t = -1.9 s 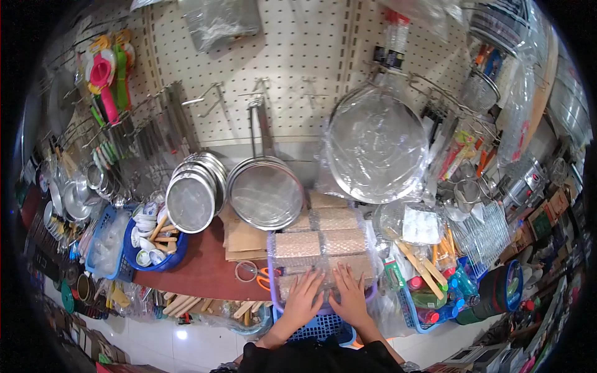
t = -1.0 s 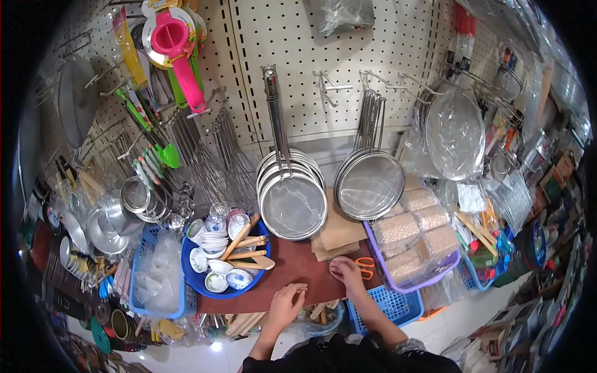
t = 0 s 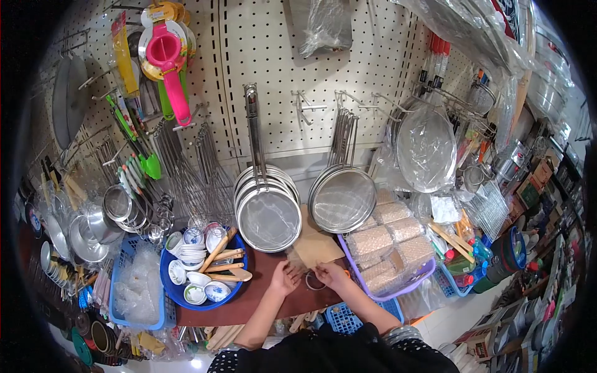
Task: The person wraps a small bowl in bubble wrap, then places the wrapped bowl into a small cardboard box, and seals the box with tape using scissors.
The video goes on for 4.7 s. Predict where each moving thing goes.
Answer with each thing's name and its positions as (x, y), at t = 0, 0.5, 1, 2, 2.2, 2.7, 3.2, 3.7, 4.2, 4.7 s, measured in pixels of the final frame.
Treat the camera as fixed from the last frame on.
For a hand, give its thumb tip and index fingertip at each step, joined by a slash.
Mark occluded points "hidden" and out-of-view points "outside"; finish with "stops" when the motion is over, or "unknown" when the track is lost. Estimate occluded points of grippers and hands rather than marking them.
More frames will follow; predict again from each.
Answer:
small brown cardboard box: (317, 248) (299, 279) (281, 280) stops
left hand: (287, 260)/(296, 264) (276, 288)/(275, 281) (283, 300)/(258, 283) (284, 309)/(265, 284) (282, 308)/(260, 282) (280, 308)/(268, 287) (281, 307)/(263, 285) (282, 307)/(263, 290) (280, 307)/(266, 285) (278, 315)/(269, 276)
right hand: (318, 262)/(318, 263) (327, 287)/(325, 281) (301, 287)/(304, 275) (282, 311)/(273, 303) (284, 310)/(273, 302) (289, 312)/(275, 304) (279, 311)/(279, 304) (284, 311)/(277, 305) (282, 309)/(277, 305) (287, 317)/(281, 311)

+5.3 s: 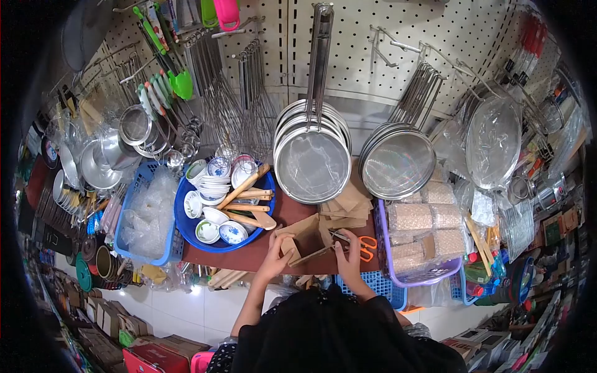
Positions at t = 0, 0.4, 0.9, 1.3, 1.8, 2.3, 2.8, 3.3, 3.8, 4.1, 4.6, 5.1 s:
small brown cardboard box: (305, 240) (304, 247) (302, 246) (298, 245) (294, 242) stops
roll of clear tape: (341, 240) (341, 240) (341, 240) (341, 240) (341, 240) (342, 240) (352, 234) (317, 230) (314, 232) (314, 240) (310, 251) (293, 261)
left hand: (294, 252)/(292, 237) (291, 252)/(288, 243) (296, 256)/(279, 232) (289, 252)/(281, 239) (282, 244)/(279, 234) (277, 269)/(270, 258) (322, 259)/(326, 253) (313, 249)/(322, 235) (315, 264)/(320, 253) (318, 272)/(322, 260) (320, 281)/(317, 268) (309, 286)/(308, 277)
right hand: (337, 244)/(341, 234) (320, 265)/(323, 248) (318, 253)/(330, 227) (311, 251)/(314, 238) (308, 247)/(311, 235) (332, 249)/(340, 244) (353, 248)/(354, 245) (327, 260)/(325, 249) (317, 265)/(318, 243) (328, 263)/(323, 242) (323, 259)/(306, 260) (307, 277)/(289, 272)

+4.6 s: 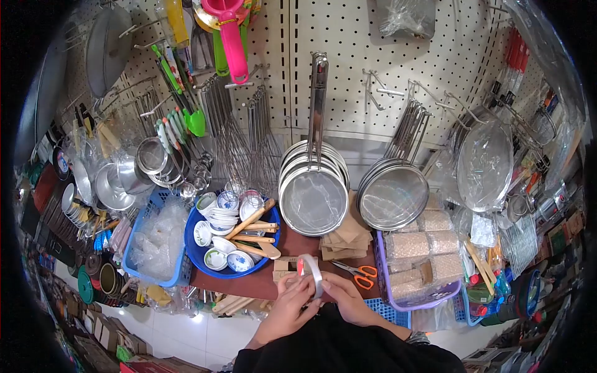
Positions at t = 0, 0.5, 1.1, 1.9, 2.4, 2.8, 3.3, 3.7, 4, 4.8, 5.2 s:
roll of clear tape: (310, 276) (295, 284) (255, 306) (213, 345) (222, 339) (223, 341) (218, 331) (226, 340) (214, 335) (219, 350) (214, 347)
left hand: (319, 302)/(316, 291) (309, 307)/(308, 299) (265, 324)/(267, 322) (200, 348)/(209, 356) (204, 326)/(221, 348) (210, 326)/(217, 344) (204, 316)/(210, 336) (224, 329)/(232, 342) (201, 317)/(204, 334) (223, 347)/(223, 349) (198, 328)/(208, 339)
right hand: (321, 283)/(306, 283) (307, 298)/(291, 294) (267, 309)/(258, 308) (229, 337)/(225, 343) (238, 337)/(237, 347) (233, 339)/(223, 343) (231, 336)/(218, 337) (233, 337)/(229, 343) (227, 340)/(215, 338) (231, 353)/(219, 351) (228, 356)/(223, 359)

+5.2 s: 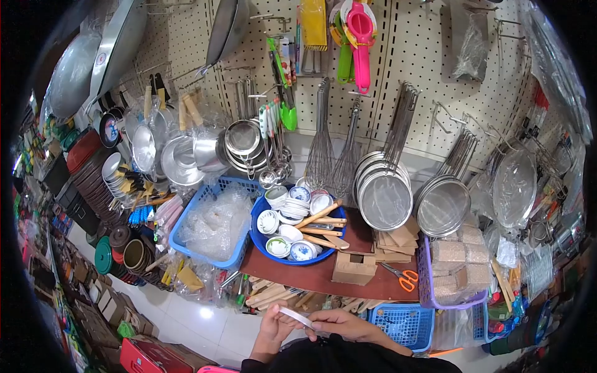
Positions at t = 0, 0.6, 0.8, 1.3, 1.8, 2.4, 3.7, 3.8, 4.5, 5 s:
roll of clear tape: (298, 318) (316, 300) (323, 300) (328, 303) (343, 302) (356, 298) (357, 289) stops
left hand: (272, 303)/(278, 315) (293, 287)/(297, 303) (299, 287)/(305, 303) (297, 289)/(311, 302) (338, 295)/(331, 302) (347, 286)/(342, 297) (349, 278)/(344, 290) stops
right hand: (313, 325)/(303, 331) (332, 308)/(315, 300) (337, 308)/(320, 301) (347, 309)/(330, 310) (357, 312)/(341, 305) (368, 302)/(350, 299) (370, 292)/(354, 291) stops

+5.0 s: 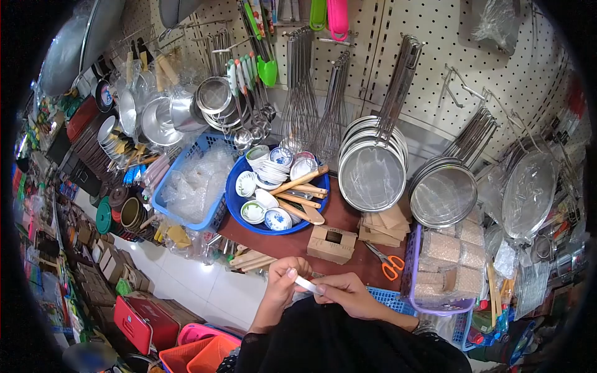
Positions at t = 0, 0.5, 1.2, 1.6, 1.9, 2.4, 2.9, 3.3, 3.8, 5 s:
roll of clear tape: (305, 283) (314, 290) (299, 269) (290, 265) (276, 266) (261, 267) (269, 265) (290, 262) (339, 282) (365, 281)
left hand: (296, 269)/(292, 280) (302, 296)/(297, 306) (315, 297)/(302, 296) (305, 291)/(294, 289) (288, 287)/(279, 285) (268, 288)/(265, 284) (274, 287)/(272, 282) (297, 282)/(292, 278) (339, 286)/(348, 269) (369, 279)/(374, 255)
right hand: (318, 288)/(301, 285) (312, 309)/(307, 286) (325, 280)/(325, 273) (320, 271)/(318, 266) (306, 271)/(303, 268) (286, 274)/(287, 270) (297, 276)/(297, 273) (318, 272)/(317, 270) (357, 271)/(355, 270) (386, 255)/(395, 253)

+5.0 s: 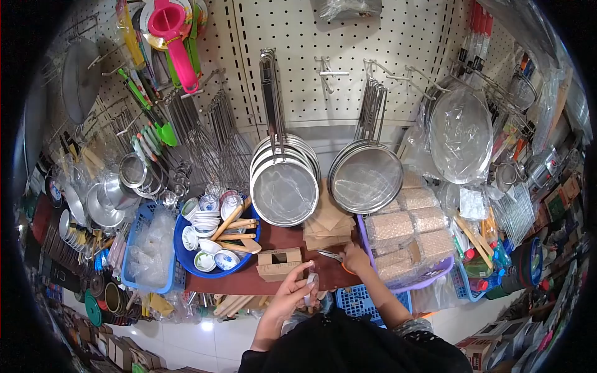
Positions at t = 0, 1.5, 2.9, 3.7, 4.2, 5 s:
roll of clear tape: (311, 289) (285, 279) (295, 277) (305, 271) (325, 263) (330, 254)
orange-handled scissors: (341, 259) (329, 268) (326, 267) (324, 264) (324, 264) hidden
left hand: (312, 286)/(311, 263) (284, 278)/(282, 254) (295, 281)/(288, 254) (299, 276)/(289, 252) (299, 281)/(289, 256) (275, 275)/(272, 250)
right hand: (339, 255)/(347, 249) (332, 284)/(342, 268) (324, 267)/(330, 264) (314, 261)/(309, 261) (334, 257)/(337, 255) (297, 252)/(289, 255)

